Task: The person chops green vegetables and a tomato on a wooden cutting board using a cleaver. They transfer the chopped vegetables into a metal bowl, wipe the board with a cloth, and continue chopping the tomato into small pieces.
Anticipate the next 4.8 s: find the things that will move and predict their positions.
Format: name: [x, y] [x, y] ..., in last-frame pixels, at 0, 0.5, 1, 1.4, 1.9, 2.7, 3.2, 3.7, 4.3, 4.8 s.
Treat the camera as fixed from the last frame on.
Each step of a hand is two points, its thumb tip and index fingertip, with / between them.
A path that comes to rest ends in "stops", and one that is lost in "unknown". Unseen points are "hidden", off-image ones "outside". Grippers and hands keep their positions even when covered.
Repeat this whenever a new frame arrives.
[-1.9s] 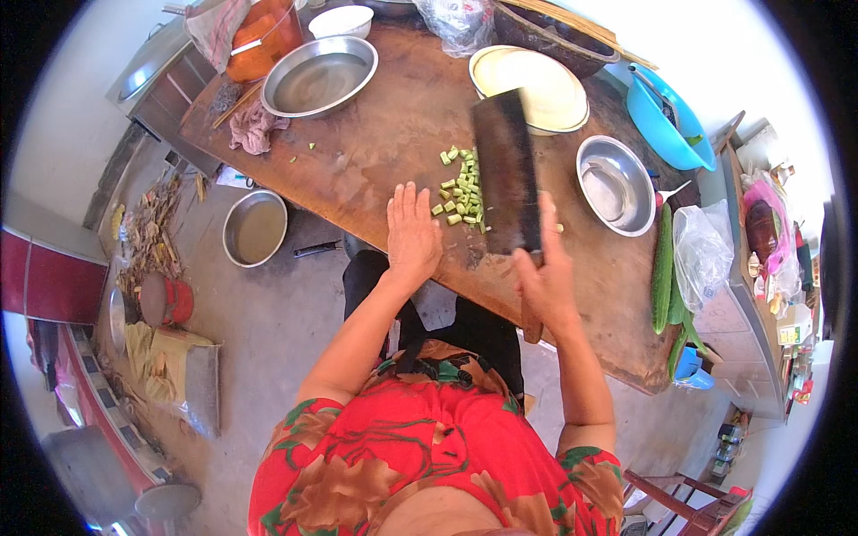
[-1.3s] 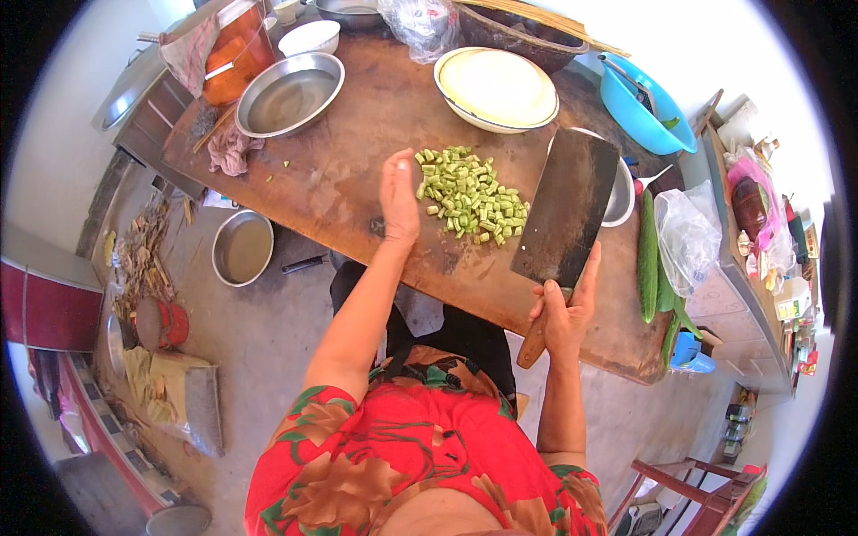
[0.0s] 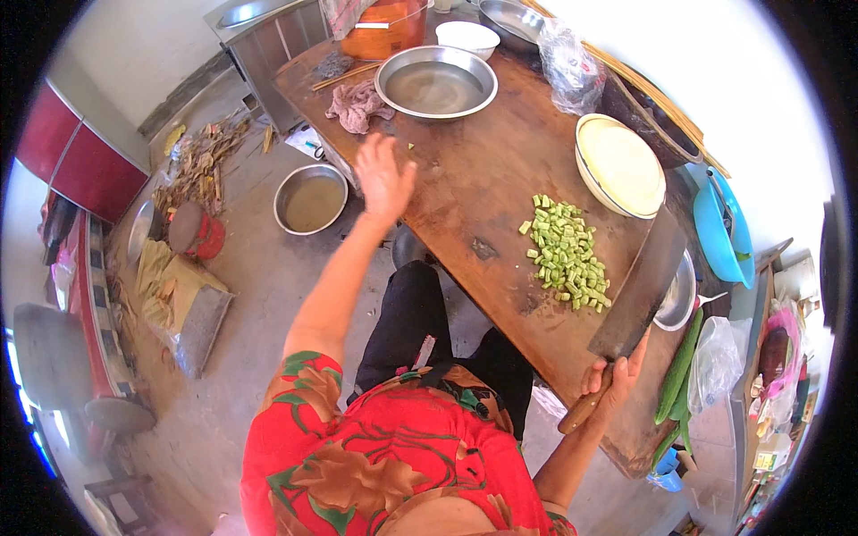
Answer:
cleaver with wooden handle: [637, 301] [635, 309] [631, 311] [625, 308] [630, 325] [625, 328] [625, 327] [625, 332] [625, 329] [637, 341]
pinkish-brown cloth: [357, 105] [370, 102] [357, 124] [406, 181] [452, 149] [500, 258] [533, 288] [512, 276] [490, 193] [545, 166]
left hand: [414, 165]/[397, 139] [380, 119]/[358, 94] [360, 144]/[350, 139] [410, 214]/[403, 199] [450, 166]/[463, 146] [497, 302]/[506, 279] [536, 332]/[547, 310] [507, 317]/[512, 297] [475, 210]/[477, 191] [534, 176]/[544, 162]
right hand: [623, 358]/[647, 327] [623, 364]/[647, 334] [617, 366]/[643, 336] [610, 366]/[638, 333] [614, 381]/[643, 351] [606, 385]/[634, 352] [605, 385]/[637, 351] [606, 391]/[638, 356] [607, 387]/[635, 353] [618, 394]/[644, 360]

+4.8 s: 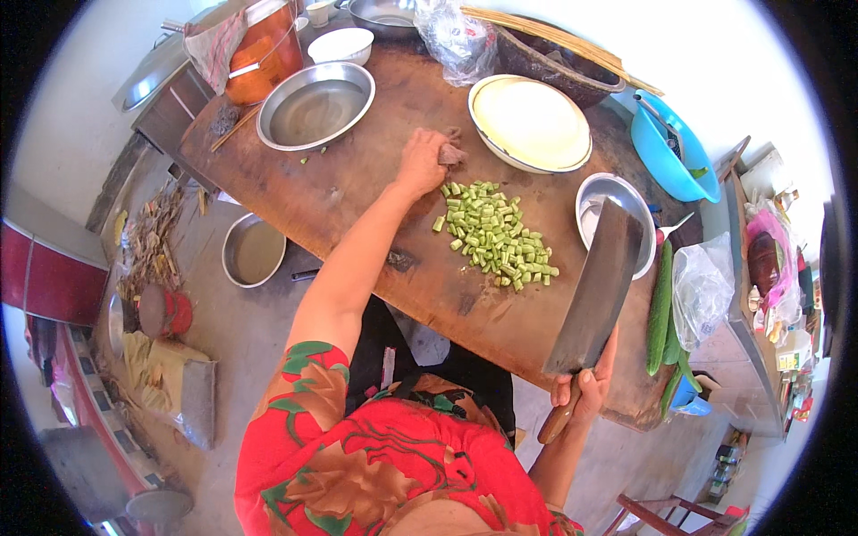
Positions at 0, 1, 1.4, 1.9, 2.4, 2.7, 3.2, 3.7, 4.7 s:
cleaver with wooden handle: [594, 306] [647, 336] [668, 342] [667, 341] [685, 360] [650, 371] [609, 380] [597, 363] [599, 346]
pinkish-brown cloth: [446, 150] [378, 179] [364, 223] [432, 292] [519, 335] [559, 324] [578, 287] [570, 287] [341, 184]
left hand: [442, 163]/[448, 146] [372, 187]/[377, 170] [362, 240]/[362, 221] [429, 318]/[434, 299] [507, 351]/[529, 342] [545, 328]/[568, 322] [572, 285]/[577, 279] [569, 285]/[573, 278] [334, 204]/[339, 179]
right hand: [585, 370]/[611, 321] [624, 390]/[655, 350] [639, 394]/[670, 359] [638, 396]/[668, 356] [650, 409]/[678, 375] [627, 417]/[651, 386] [599, 421]/[623, 395] [596, 401]/[623, 374] [591, 395]/[615, 373]

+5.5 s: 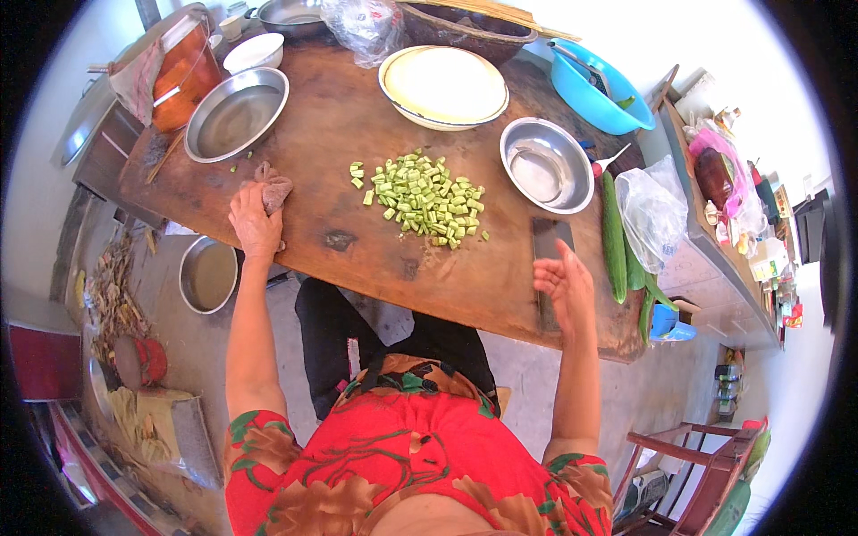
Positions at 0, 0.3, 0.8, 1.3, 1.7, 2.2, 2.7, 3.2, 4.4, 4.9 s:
pinkish-brown cloth: [271, 188] [265, 191] [273, 190] [270, 191] [263, 204] stops
small steel bowl: [547, 165] [547, 165] [547, 174] [508, 182] [388, 235] [297, 332] [330, 337] [386, 319] [378, 322] [369, 315]
pile of chopped green vegetables: [425, 197] [425, 197] [425, 197] [425, 197] [425, 197] [425, 197] [414, 198] [405, 212] [395, 202] [381, 235]
left hand: [274, 204]/[263, 184] [275, 203]/[265, 185] [281, 207]/[268, 185] [281, 211]/[258, 181] [335, 285]/[315, 239] [264, 362]/[259, 343] [300, 363]/[302, 346] [361, 339]/[358, 313] [356, 345]/[353, 317] [351, 338]/[346, 313]
right hand: [568, 252]/[557, 243] [562, 203]/[548, 208] [552, 224]/[554, 213] [525, 245]/[533, 225] [444, 281]/[439, 259] [482, 210]/[503, 189] [434, 185]/[454, 157] [416, 229]/[423, 206] [420, 161]/[432, 139] [385, 218]/[382, 197]

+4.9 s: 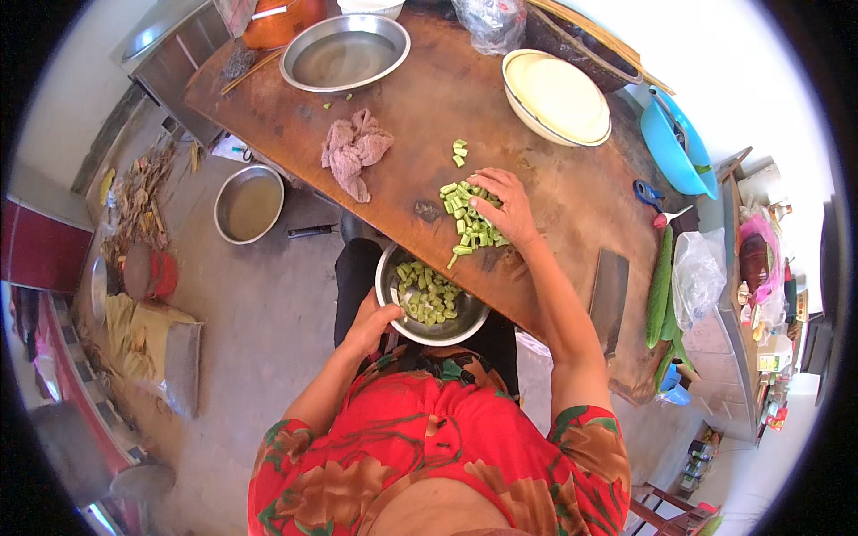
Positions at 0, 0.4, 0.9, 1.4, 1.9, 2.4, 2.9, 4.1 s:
small steel bowl: [432, 292] [433, 294] [420, 298] [420, 287] [419, 288] [409, 295] [367, 301] [421, 187]
pile of chopped green vegetables: [472, 218] [451, 258] [420, 295] [413, 286] [413, 290] [407, 294] [367, 300] [416, 193]
left hand: [401, 310]/[399, 284] [403, 311]/[401, 285] [396, 315]/[396, 285] [385, 307]/[385, 280] [387, 308]/[387, 279] [373, 318]/[373, 289] [329, 329]/[332, 300] [382, 231]/[379, 199]
right hand: [473, 203]/[474, 182] [463, 239]/[464, 218] [437, 284]/[426, 266] [423, 180]/[420, 152] [405, 274]/[391, 238] [480, 275]/[476, 250] [539, 256]/[538, 241] [454, 285]/[471, 247]

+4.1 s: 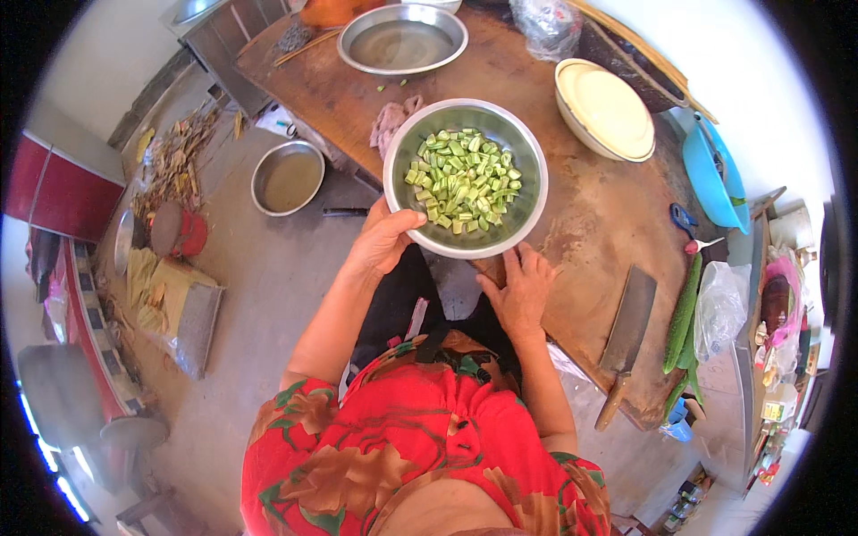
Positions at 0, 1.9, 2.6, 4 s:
small steel bowl: [465, 178] [480, 180] [477, 179] [495, 106]
pile of chopped green vegetables: [463, 180] [476, 183] [474, 185] [491, 118]
left hand: [423, 215]/[422, 185] [440, 240]/[430, 201] [437, 239]/[427, 200] [481, 130]/[472, 124]

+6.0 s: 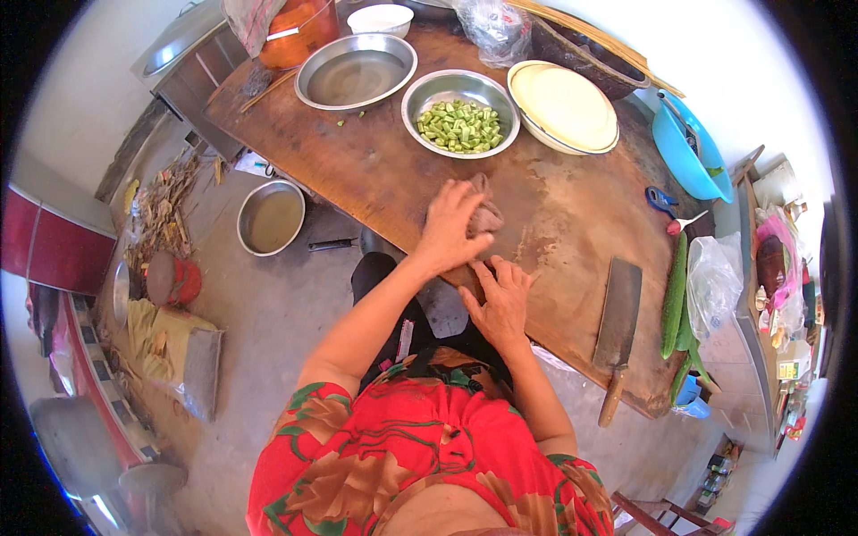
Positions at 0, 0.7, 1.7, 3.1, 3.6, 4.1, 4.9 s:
pinkish-brown cloth: [476, 212] [498, 204] [566, 180] [409, 180] [488, 262] [572, 255] [498, 223]
left hand: [478, 231]/[481, 197] [389, 187]/[379, 168] [390, 184]/[380, 166] [382, 181]/[376, 167] stops
right hand: [465, 292]/[477, 261] [495, 222]/[494, 198] [569, 205]/[561, 180] [407, 204]/[401, 182] [475, 297]/[467, 272] [568, 272]/[573, 245] [508, 259]/[491, 241]

